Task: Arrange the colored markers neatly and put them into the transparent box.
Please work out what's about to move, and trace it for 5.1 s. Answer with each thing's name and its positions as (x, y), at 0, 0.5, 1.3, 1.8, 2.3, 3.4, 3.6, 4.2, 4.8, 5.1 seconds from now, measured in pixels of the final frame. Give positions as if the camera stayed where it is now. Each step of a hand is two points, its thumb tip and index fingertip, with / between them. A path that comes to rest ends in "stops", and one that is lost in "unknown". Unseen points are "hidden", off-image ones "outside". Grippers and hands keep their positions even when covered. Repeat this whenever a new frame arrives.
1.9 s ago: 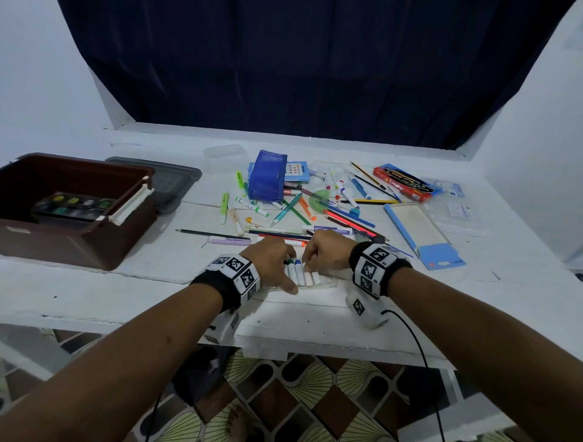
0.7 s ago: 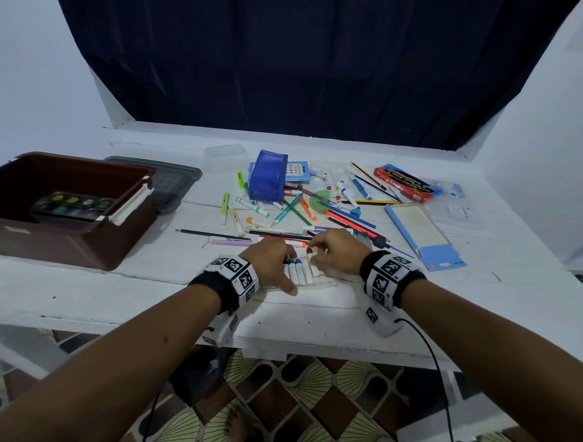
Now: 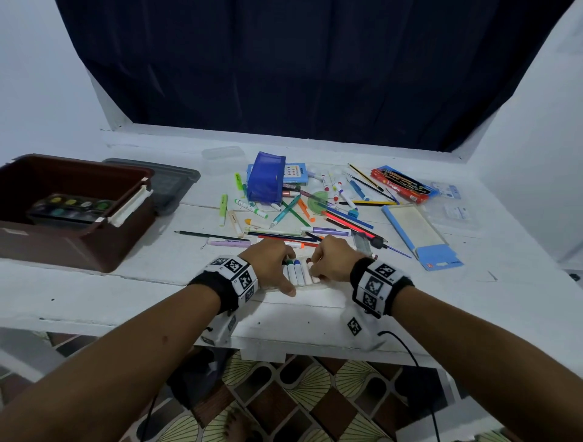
clear tray of white color tubes: (296, 276) (296, 276) (284, 276) stops
white tube with green cap: hidden hidden hidden hidden hidden (356, 190) (341, 188) (308, 192) (301, 226) (331, 211)
blue pencil pouch: (266, 178) (266, 178) (266, 178) (266, 178) (266, 178) (271, 170) (257, 167) (223, 177) (207, 183) (207, 183)
left hand: (297, 292)/(290, 261) (298, 293)/(291, 260) (309, 221)/(309, 212) (324, 213)/(321, 212) (322, 208)/(320, 210) (285, 200)/(267, 178) (260, 191)/(247, 170) (209, 191)/(200, 182) (269, 233)/(269, 223) (265, 225)/(266, 218)
right hand: (311, 271)/(315, 267) (314, 273)/(313, 266) (367, 201)/(366, 206) (368, 224)/(371, 226) (354, 212)/(361, 215) (355, 182)/(353, 179) (340, 180)/(337, 179) (302, 184)/(300, 186) (300, 226)/(298, 224) (332, 212)/(330, 212)

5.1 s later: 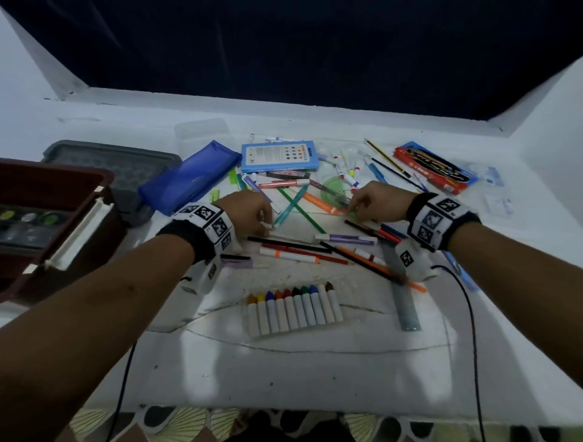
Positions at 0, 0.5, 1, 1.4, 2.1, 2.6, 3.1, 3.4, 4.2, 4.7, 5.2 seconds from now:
white tube with green cap: (352, 213) (357, 211) (310, 209) (307, 217) (350, 286) (355, 294) stops
white tube with yellow-orange cap: (266, 225) (253, 207) (228, 217) (245, 201) (321, 247) (337, 278) (337, 282) (335, 288) (343, 297) stops
left hand: (269, 233)/(269, 223) (251, 213)/(247, 208) (231, 208)/(228, 204) (247, 195)/(242, 200) (314, 263)/(315, 265) (341, 300)/(340, 276) (346, 289)/(333, 274) (342, 285)/(338, 275) (347, 299)/(342, 283) (345, 301)/(340, 288) (348, 301)/(341, 291)
right hand: (354, 215)/(350, 214) (355, 210)/(354, 209) (301, 203)/(298, 204) (296, 205)/(299, 205) (343, 279)/(344, 275) (350, 285)/(355, 279) (365, 289)/(356, 290) (351, 303)/(349, 286) (356, 303)/(353, 288) (357, 311)/(351, 283) (359, 310)/(352, 285)

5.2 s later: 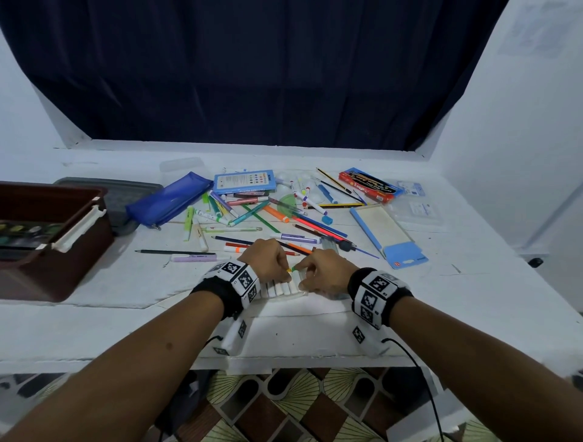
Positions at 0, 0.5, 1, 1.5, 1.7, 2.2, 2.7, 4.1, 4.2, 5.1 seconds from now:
clear tray of white color tubes: (278, 289) (278, 289) (278, 289) (278, 289) (278, 289) (278, 289) (278, 289) (255, 277) (258, 277) (252, 275)
red, black and blue color box: (371, 185) (371, 185) (371, 185) (371, 185) (361, 179) (364, 187) (334, 215) (330, 279) (329, 278) (338, 271)
left hand: (291, 278)/(287, 272) (267, 256)/(266, 257) (226, 233)/(226, 236) (278, 199)/(278, 204) (308, 197)/(310, 197) (327, 201)/(324, 201) (295, 213)/(295, 215) (237, 301)/(245, 260) (241, 300)/(250, 258) (234, 299)/(245, 259)
right hand: (299, 284)/(296, 269) (329, 248)/(325, 247) (297, 230)/(296, 230) (330, 196)/(332, 196) (364, 193)/(366, 192) (371, 197)/(379, 188) (352, 235)/(350, 210) (349, 301)/(338, 262) stops

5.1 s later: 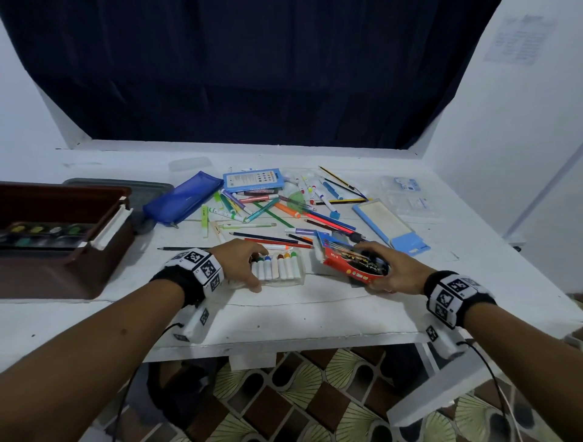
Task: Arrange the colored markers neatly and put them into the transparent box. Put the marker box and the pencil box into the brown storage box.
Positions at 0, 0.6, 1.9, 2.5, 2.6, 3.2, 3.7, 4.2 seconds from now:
clear tray of white color tubes: (272, 268) (276, 261) (269, 273) (246, 274) (245, 275) hidden hidden hidden
red, black and blue color box: (353, 261) (343, 264) (326, 277) (312, 278) (310, 279) (290, 281) (283, 282) (250, 221)
left hand: (263, 289)/(266, 253) (266, 281)/(271, 246) (270, 285)/(271, 251) (223, 266)/(211, 256) (224, 269)/(214, 261) (247, 272)/(240, 273) (245, 275)/(239, 281) (171, 219)/(174, 224)
right hand: (367, 287)/(355, 249) (360, 288)/(346, 253) (367, 260)/(356, 241) (349, 279)/(357, 285) (347, 280)/(355, 286) (327, 282)/(335, 287) (292, 302)/(293, 276) (261, 238)/(261, 220)

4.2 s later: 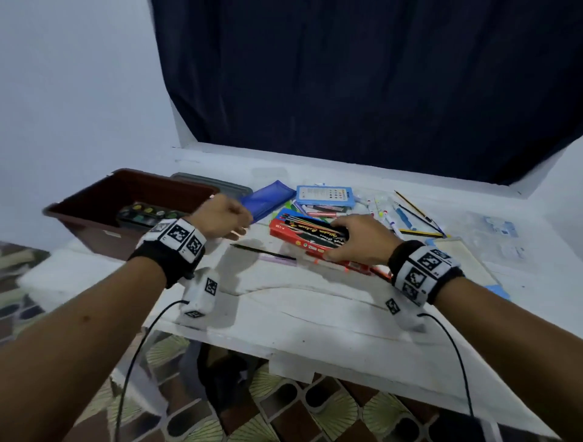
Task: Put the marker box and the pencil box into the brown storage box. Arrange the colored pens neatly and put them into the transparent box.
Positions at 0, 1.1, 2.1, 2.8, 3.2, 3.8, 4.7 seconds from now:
red, black and blue color box: (314, 237) (134, 200) (142, 212) (143, 205) stops
transparent plastic box: (271, 176) (271, 176) (271, 176) (271, 176) (271, 176) (271, 176) (279, 163)
left hand: (246, 222)/(248, 227) (100, 190)/(99, 183) (96, 193)/(96, 185) (124, 157)/(126, 154) (208, 152)/(206, 153) (269, 154)/(264, 154) (262, 158)/(257, 157)
right hand: (322, 256)/(325, 238) (133, 211)/(147, 192) (138, 219)/(148, 202) (140, 154)/(150, 153) (248, 160)/(251, 162) (303, 162)/(306, 163) (296, 166)/(300, 161)

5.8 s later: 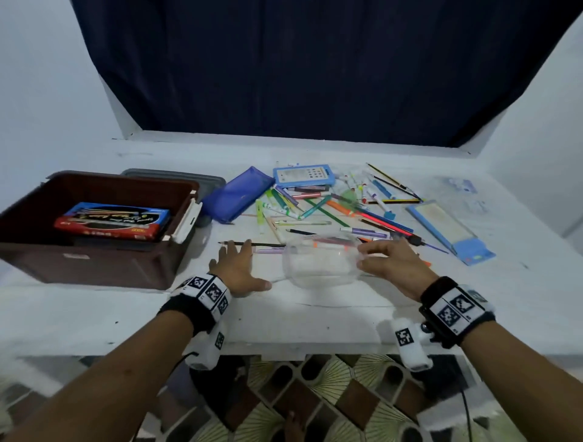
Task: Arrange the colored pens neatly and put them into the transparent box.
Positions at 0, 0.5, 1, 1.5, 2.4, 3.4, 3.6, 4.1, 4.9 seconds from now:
transparent plastic box: (322, 260) (328, 266) (319, 276) (319, 270) stops
pale lilac marker: (269, 251) (269, 251) (284, 246) (277, 226) (296, 221) (323, 269) (321, 269) (316, 256) hidden
purple and white marker: (366, 232) (366, 232) (366, 232) (368, 228) (371, 221) (367, 243) (370, 248) (362, 252) (303, 253)
left hand: (272, 285)/(249, 247) (262, 258)/(257, 244) (261, 252)/(260, 248) (253, 236)/(256, 235) (273, 225)/(273, 226) (297, 262)/(297, 257) (293, 264)/(290, 258) (287, 253)/(287, 250) (272, 249)/(271, 259)
right hand: (357, 263)/(357, 251) (366, 272)/(364, 268) (357, 276)/(353, 268) (344, 247)/(341, 244) (379, 218)/(382, 228) (364, 242)/(369, 253) (369, 248)/(370, 255) (362, 251)/(357, 251) (314, 250)/(315, 255)

